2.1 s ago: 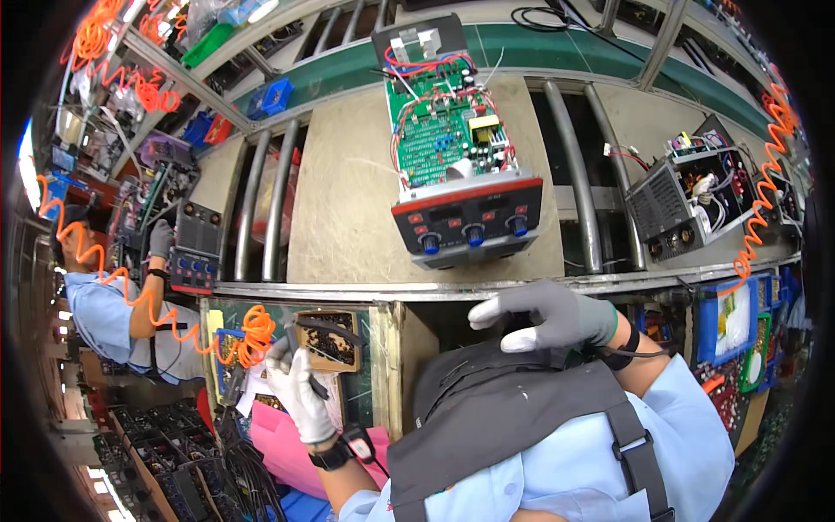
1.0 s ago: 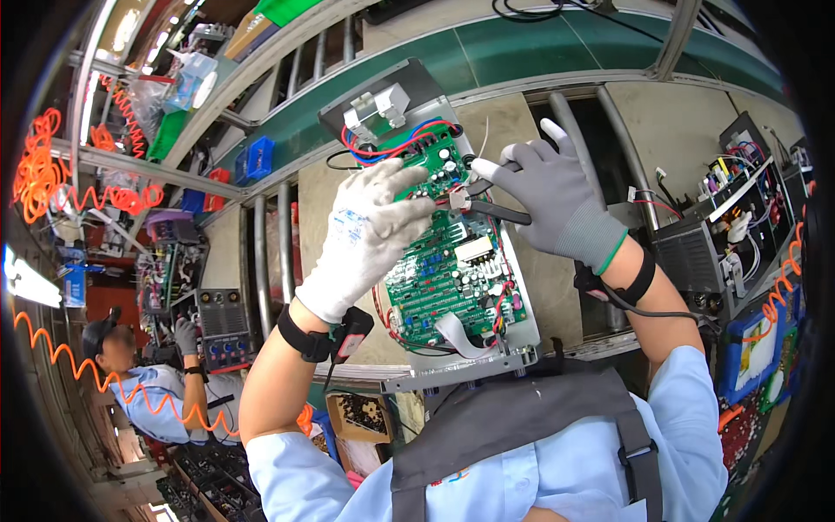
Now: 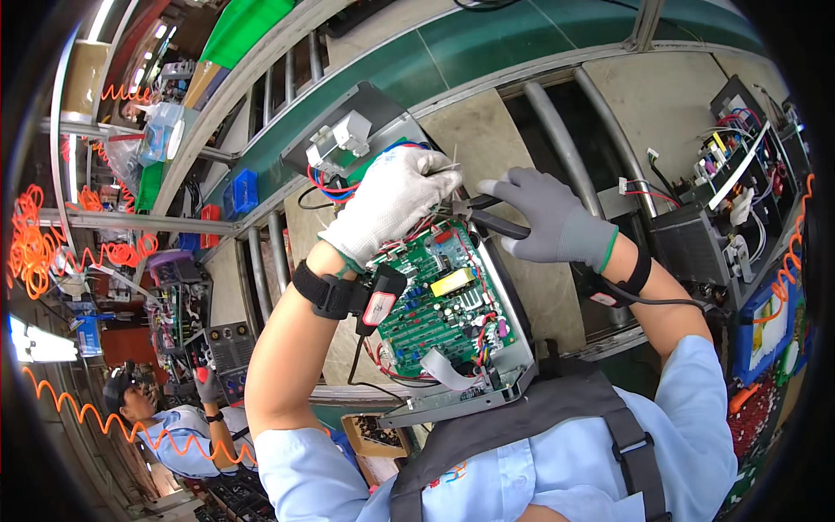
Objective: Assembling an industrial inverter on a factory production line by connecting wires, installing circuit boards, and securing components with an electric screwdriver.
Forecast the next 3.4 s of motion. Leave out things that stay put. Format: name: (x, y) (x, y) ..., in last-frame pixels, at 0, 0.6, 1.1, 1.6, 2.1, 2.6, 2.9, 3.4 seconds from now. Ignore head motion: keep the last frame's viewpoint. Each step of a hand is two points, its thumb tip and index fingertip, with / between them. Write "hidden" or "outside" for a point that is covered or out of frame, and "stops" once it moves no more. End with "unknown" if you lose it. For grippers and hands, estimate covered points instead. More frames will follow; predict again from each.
black-handled side cutters: (485, 213) (507, 194) (423, 224) (421, 225) (425, 330) (416, 350) (478, 243) (506, 271)
left hand: (455, 183)/(448, 176) (412, 180)/(413, 177) (340, 237)/(357, 231) (341, 242)/(356, 234) (317, 341)/(332, 328) (369, 372)/(381, 358) (305, 353)/(322, 353) (378, 376)/(381, 367)
right hand: (515, 234)/(490, 189) (527, 222)/(499, 180) (441, 237)/(405, 201) (444, 236)/(403, 206) (446, 323)/(389, 308) (438, 350)/(392, 333) (523, 270)/(470, 221) (516, 299)/(505, 274)

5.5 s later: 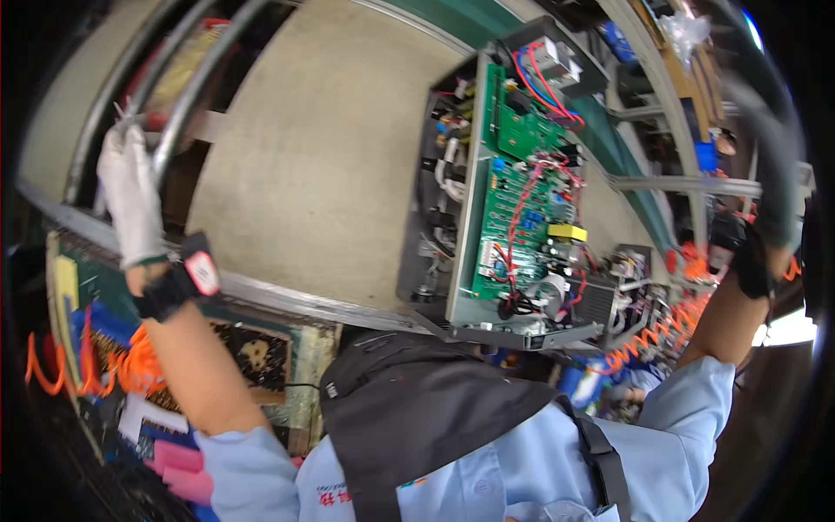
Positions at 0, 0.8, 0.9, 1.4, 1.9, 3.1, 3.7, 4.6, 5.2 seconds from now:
inverter with red-trimmed knob panel: (509, 202) (509, 202) (509, 202) (509, 202) (509, 202) (520, 219) (521, 205) stops
black-handled side cutters: hidden hidden hidden hidden (530, 176) (540, 428) (541, 448) (627, 368) (238, 401)
left hand: (135, 128)/(139, 118) (435, 251)/(433, 248) (432, 252)/(429, 250) (428, 237)/(420, 237) (217, 151)/(166, 119) (556, 298)/(578, 280) (562, 238)/(547, 220) (602, 311)/(599, 290) (247, 435)/(226, 428)

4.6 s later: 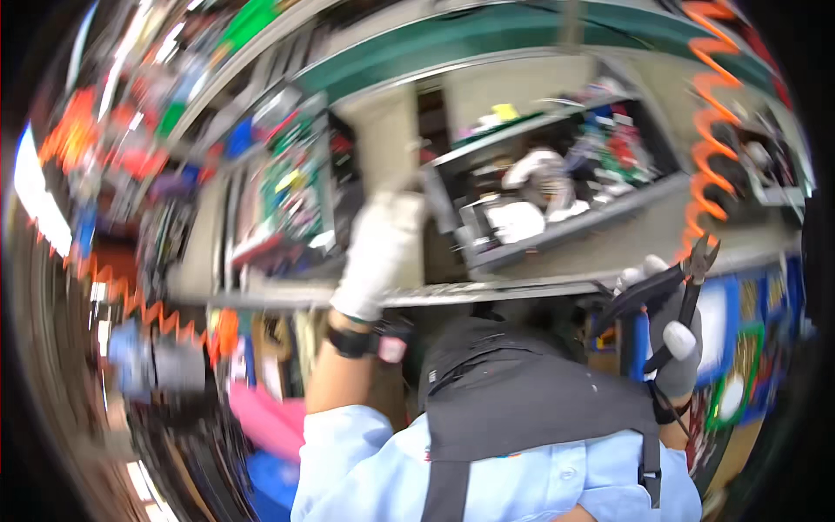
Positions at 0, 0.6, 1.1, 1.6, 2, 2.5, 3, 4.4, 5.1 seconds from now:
open gray inverter chassis with white cables: (548, 176) (548, 176) (548, 176) (548, 176) (536, 185) (545, 166) (461, 179) (442, 189) (442, 189)
black-handled side cutters: (642, 294) (253, 340) (259, 343) (259, 343) (259, 343) (259, 343) (259, 343) hidden hidden
beige conveyor pallet: (561, 170) (561, 170) (557, 188) (548, 192) (537, 206) (537, 208) (472, 178) stops
left hand: (405, 213)/(407, 191) (243, 348)/(239, 346) (301, 300)/(281, 290) (315, 261)/(292, 256) (438, 228)/(446, 232) (443, 190)/(439, 186) (356, 203)/(353, 186) (366, 181)/(379, 177) (389, 174)/(416, 173)
right hand: (677, 327)/(653, 261) (481, 298)/(482, 286) (559, 298)/(580, 275) (549, 296)/(573, 260) (535, 300)/(562, 264) (522, 305)/(542, 269) (494, 248)/(497, 218) (433, 213)/(448, 211) (424, 202)/(438, 204)

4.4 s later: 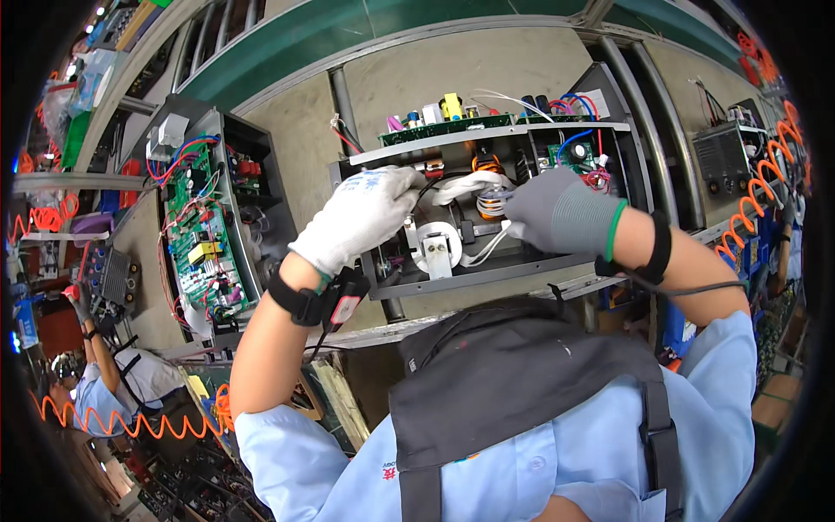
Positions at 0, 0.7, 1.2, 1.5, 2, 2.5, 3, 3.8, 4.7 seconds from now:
open gray inverter chassis with white cables: (485, 196) (485, 196) (485, 196) (485, 196) (485, 196) (497, 191) (493, 196) (486, 202) (696, 436)
left hand: (410, 196)/(417, 184) (446, 183)/(466, 174) (407, 197)/(398, 193) (406, 195)/(407, 175) (417, 174)/(418, 187) (417, 196)/(415, 197) (414, 193)/(420, 194) (411, 183)/(418, 187) (443, 181)/(425, 187)
right hand: (512, 232)/(528, 227) (496, 218)/(509, 218) (477, 220)/(466, 185) (431, 233)/(420, 189) (572, 187)/(555, 146) (611, 145)/(608, 95) (589, 100)/(586, 56) (586, 101)/(583, 63) (492, 203)/(475, 164)

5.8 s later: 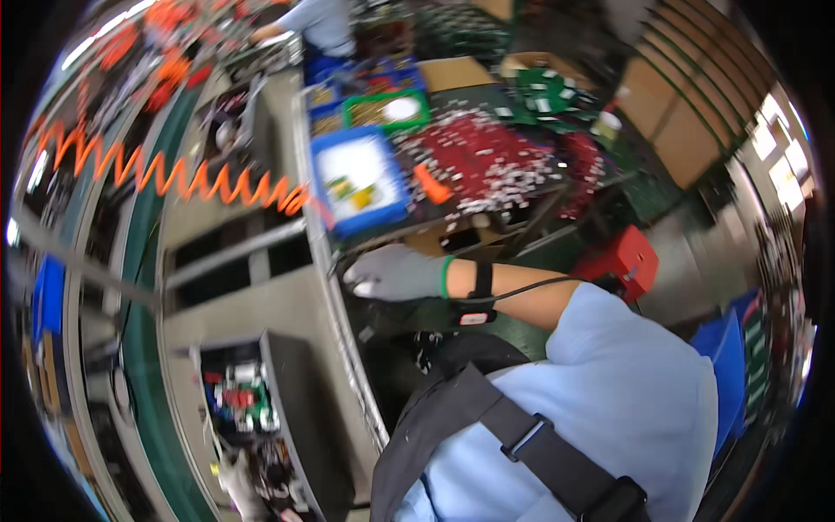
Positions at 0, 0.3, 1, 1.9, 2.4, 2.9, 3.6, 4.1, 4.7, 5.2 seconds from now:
twisted red wire with white connector: hidden hidden hidden hidden hidden hidden (418, 403) (243, 418) (261, 429) (348, 474)
left hand: (244, 451)/(241, 450) (236, 471)/(220, 459) (385, 223)/(369, 214) (398, 325)/(381, 323) (416, 298)/(399, 294) (423, 290)/(404, 289) (425, 416)/(402, 406) (215, 447)/(206, 439) (248, 470)/(239, 459) (277, 460)/(271, 451)
right hand: (365, 293)/(357, 282) (527, 191)/(526, 192) (561, 167)/(560, 163) (592, 96)/(590, 96) (606, 65)/(606, 68) (635, 19)/(625, 19) (425, 386)/(412, 391) (278, 394)/(255, 403) (267, 388)/(254, 403) (213, 439)/(206, 435)

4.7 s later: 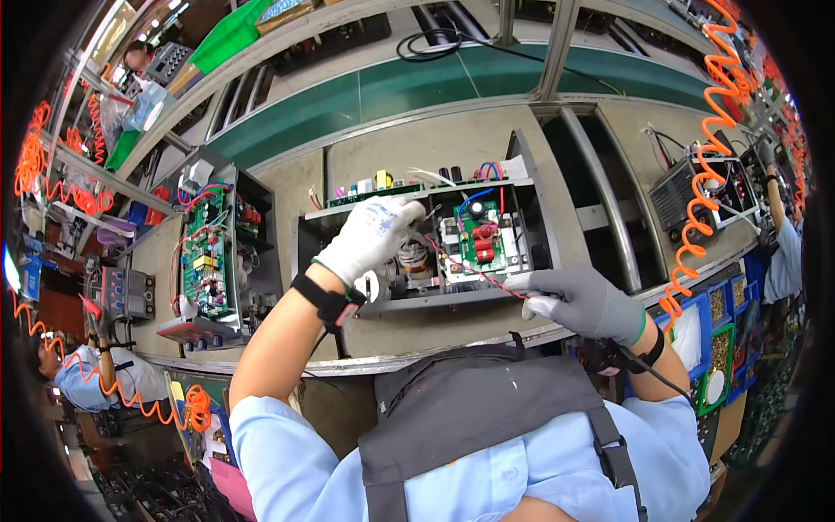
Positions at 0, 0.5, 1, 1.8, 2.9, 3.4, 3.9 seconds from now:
open gray inverter chassis with white cables: (424, 238) (424, 238) (424, 238) (424, 238) (416, 245) (412, 249) (398, 247)
twisted red wire with white connector: (470, 270) (415, 365) (406, 368) (354, 314) (302, 259) stops
left hand: (404, 227)/(417, 217) (435, 291)/(440, 274) (383, 323)/(407, 296) (358, 255)/(376, 242) (392, 240)/(404, 227) (389, 246)/(395, 232) (392, 275)/(398, 266)
right hand: (531, 305)/(511, 280) (458, 212)/(456, 194) (444, 218)/(452, 210) (444, 214)/(455, 209) (488, 192)/(489, 167) (487, 192)/(484, 166) (398, 282)/(412, 273)

